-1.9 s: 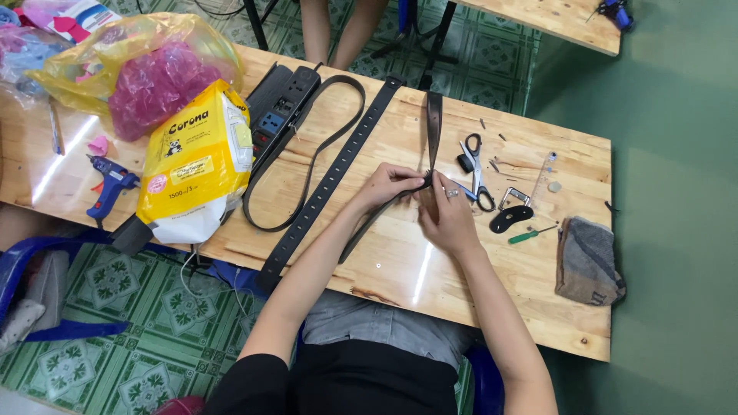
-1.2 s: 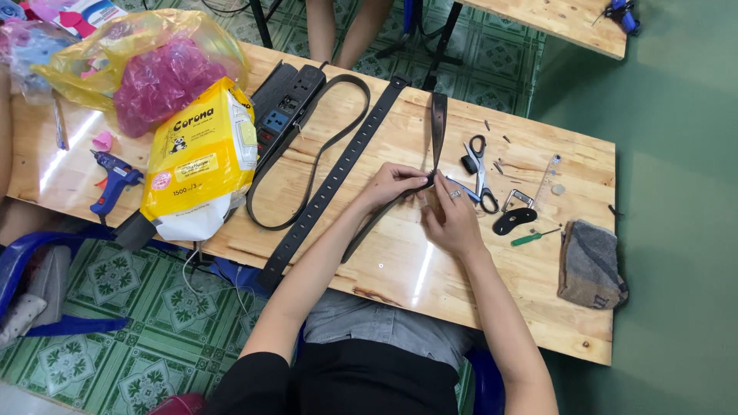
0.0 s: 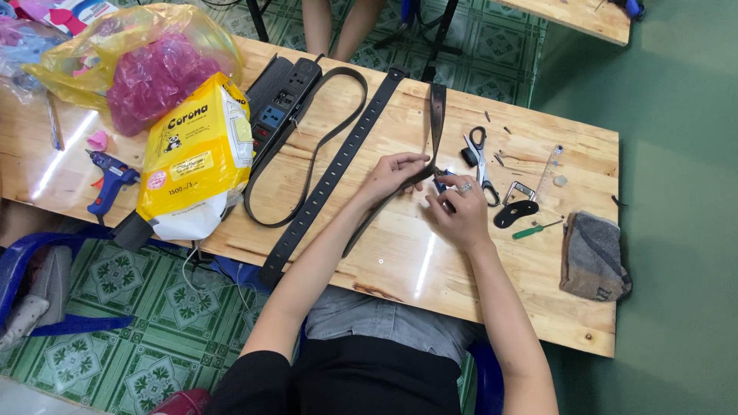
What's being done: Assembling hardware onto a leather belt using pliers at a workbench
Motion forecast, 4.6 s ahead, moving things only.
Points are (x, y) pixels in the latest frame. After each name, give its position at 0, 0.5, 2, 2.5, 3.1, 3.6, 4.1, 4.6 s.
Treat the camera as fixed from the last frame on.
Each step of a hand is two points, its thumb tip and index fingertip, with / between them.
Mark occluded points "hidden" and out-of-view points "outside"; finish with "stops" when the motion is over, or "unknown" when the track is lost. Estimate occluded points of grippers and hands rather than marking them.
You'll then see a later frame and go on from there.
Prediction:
black stitched leather belt: (428, 172) (403, 173) (410, 175) (411, 177) (416, 176) (421, 172) stops
left hand: (423, 169)/(428, 160) (421, 161)/(408, 139) (429, 171)/(415, 163) (429, 171)/(416, 166) (427, 170)/(423, 156) (429, 170)/(427, 160) stops
right hand: (425, 196)/(440, 204) (429, 195)/(436, 199) (437, 190)/(442, 187) (438, 194)/(448, 178) (447, 197)/(471, 161) (443, 189)/(457, 169) stops

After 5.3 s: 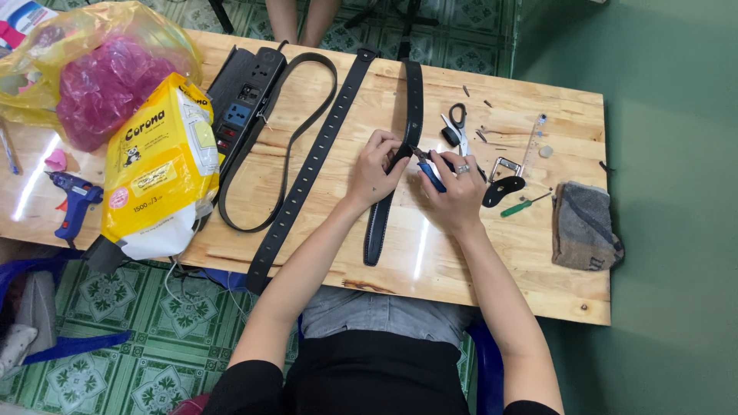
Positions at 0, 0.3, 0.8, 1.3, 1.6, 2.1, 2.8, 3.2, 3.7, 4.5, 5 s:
black stitched leather belt: (401, 156) (402, 155) (401, 157) (401, 156) (402, 156) (403, 157) (399, 157) (381, 159) (382, 155) (404, 156) (401, 152)
left hand: (405, 157)/(405, 145) (406, 159)/(405, 148) (406, 161)/(405, 149) (405, 159)/(402, 147) (404, 161)/(404, 151) (404, 162)/(404, 152) (404, 159)/(402, 147) (385, 158)/(383, 140) (386, 159)/(398, 143) (414, 158)/(411, 154) (411, 153)/(409, 144)

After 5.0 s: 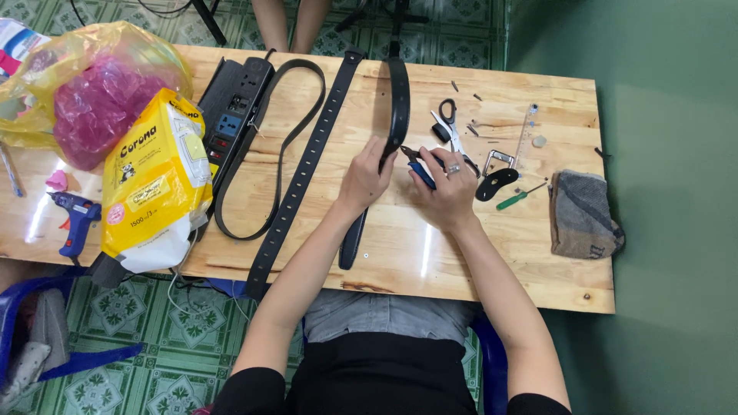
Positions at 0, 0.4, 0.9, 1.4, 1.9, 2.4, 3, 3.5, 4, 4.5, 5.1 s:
black stitched leather belt: (389, 153) (385, 155) (368, 156) (369, 156) (366, 157) (365, 158) (364, 158) (365, 159) (364, 158) (361, 160) (369, 165)
blue-handled cutting pliers: (420, 164) (421, 163) (416, 165) (412, 168) (411, 168) (413, 167) (415, 166) (417, 167) (417, 167) (419, 170) (404, 179)
left hand: (399, 153)/(396, 145) (394, 152)/(393, 143) (388, 145)/(387, 136) (392, 153)/(381, 129) (389, 151)/(376, 126) (388, 151)/(379, 130) (383, 143)/(380, 132) (388, 151)/(379, 135) (386, 146)/(377, 131) (376, 139)/(371, 129) (368, 132)/(382, 124)
right hand: (411, 169)/(421, 148) (413, 167)/(422, 147) (407, 169)/(416, 151) (404, 172)/(409, 154) (404, 173)/(410, 153) (406, 171)/(413, 152) (407, 171)/(416, 152) (408, 171)/(417, 152) (407, 173)/(417, 152) (409, 175)/(409, 155) (414, 173)/(396, 173)

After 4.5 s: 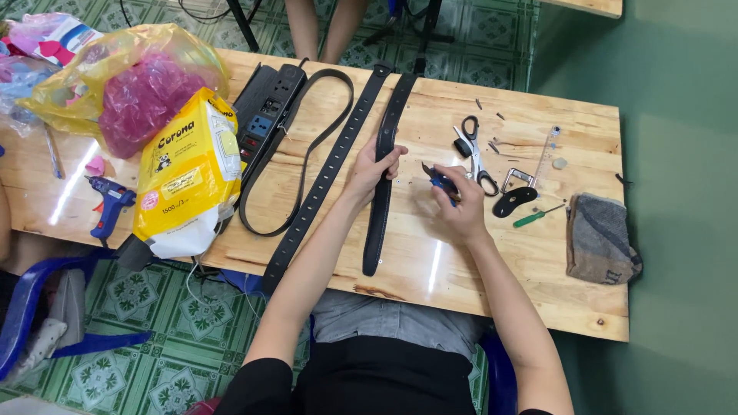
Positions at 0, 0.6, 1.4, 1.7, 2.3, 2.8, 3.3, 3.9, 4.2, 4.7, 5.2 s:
black stitched leather belt: (384, 168) (391, 173) (417, 165) (421, 164) (421, 163) (420, 162) (424, 161) (417, 165) (415, 168) stops
blue-handled cutting pliers: (441, 181) (424, 190) (445, 176) (445, 177) (444, 177) (442, 179) (444, 180) (443, 179) (444, 181) (441, 180) (450, 175)
left hand: (400, 150)/(396, 139) (393, 142)/(407, 135) (420, 165)/(429, 166) (420, 166)/(428, 165) (421, 166)/(427, 164) (417, 167)/(424, 161) (414, 170)/(424, 157) (417, 164)/(426, 162) (418, 165)/(428, 162) (423, 167)/(433, 162) (420, 165)/(428, 155)
right hand: (431, 185)/(432, 166) (435, 184)/(417, 183) (437, 181)/(450, 164) (438, 178)/(451, 164) (436, 179)/(449, 164) (432, 182)/(444, 167) (436, 180)/(441, 170) (436, 177)/(437, 170) (437, 178)/(438, 170) (447, 179)/(440, 172) (441, 177)/(450, 161)

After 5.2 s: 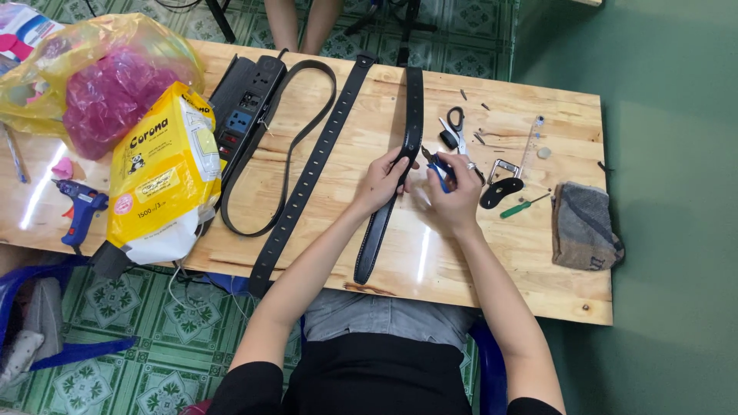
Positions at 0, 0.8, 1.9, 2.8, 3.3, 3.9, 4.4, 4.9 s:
left hand: (406, 158)/(414, 146) (405, 161)/(416, 146) (405, 162)/(415, 148) (406, 162)/(415, 150) (408, 161)/(417, 152) (406, 163)/(415, 165) (406, 162)/(415, 150) (412, 160)/(422, 153)

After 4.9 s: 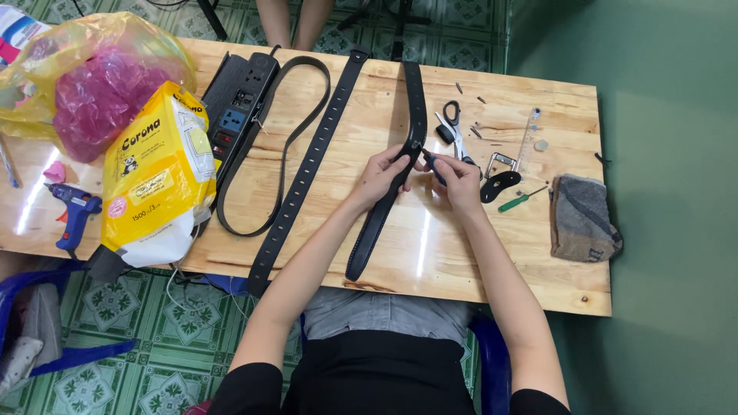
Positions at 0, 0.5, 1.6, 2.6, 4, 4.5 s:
left hand: (410, 155)/(420, 147) (408, 157)/(417, 157) (409, 158)/(416, 141) (399, 159)/(411, 138) (398, 169)/(413, 143) (399, 167)/(413, 139)
right hand: (436, 161)/(430, 154) (440, 163)/(429, 175) (420, 164)/(433, 146) (422, 167)/(431, 148) (422, 167)/(430, 152) (424, 164)/(436, 147)

